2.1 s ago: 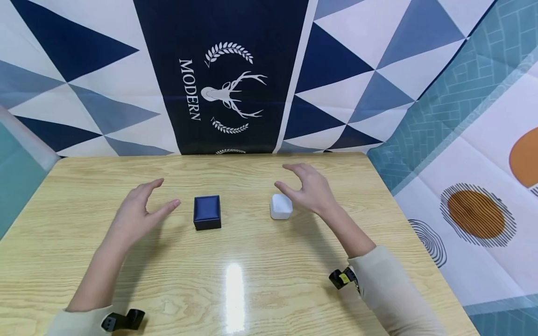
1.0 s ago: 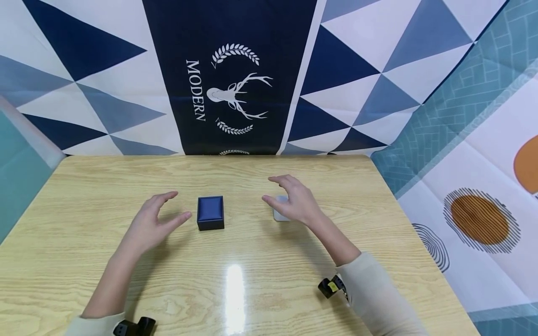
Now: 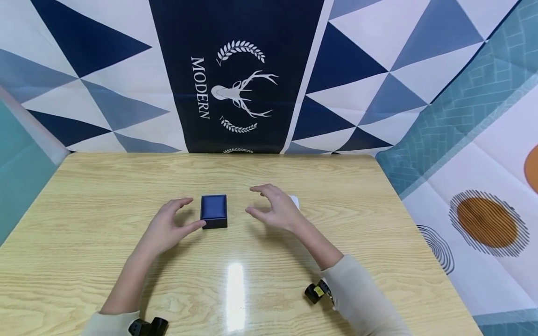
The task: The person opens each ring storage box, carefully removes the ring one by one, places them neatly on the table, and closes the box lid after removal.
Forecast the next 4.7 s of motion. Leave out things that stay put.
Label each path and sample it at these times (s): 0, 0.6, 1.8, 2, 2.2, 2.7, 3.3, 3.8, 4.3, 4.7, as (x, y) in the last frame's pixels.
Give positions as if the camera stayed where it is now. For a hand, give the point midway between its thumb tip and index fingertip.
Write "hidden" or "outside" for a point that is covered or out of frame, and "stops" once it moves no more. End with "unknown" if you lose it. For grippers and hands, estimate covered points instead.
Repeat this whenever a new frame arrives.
left hand: (206, 209) (209, 214) (212, 216) (213, 216) (214, 215) stops
right hand: (257, 200) (245, 205) (235, 210) (232, 210) (229, 210) (226, 210) (224, 211) (224, 210) stops

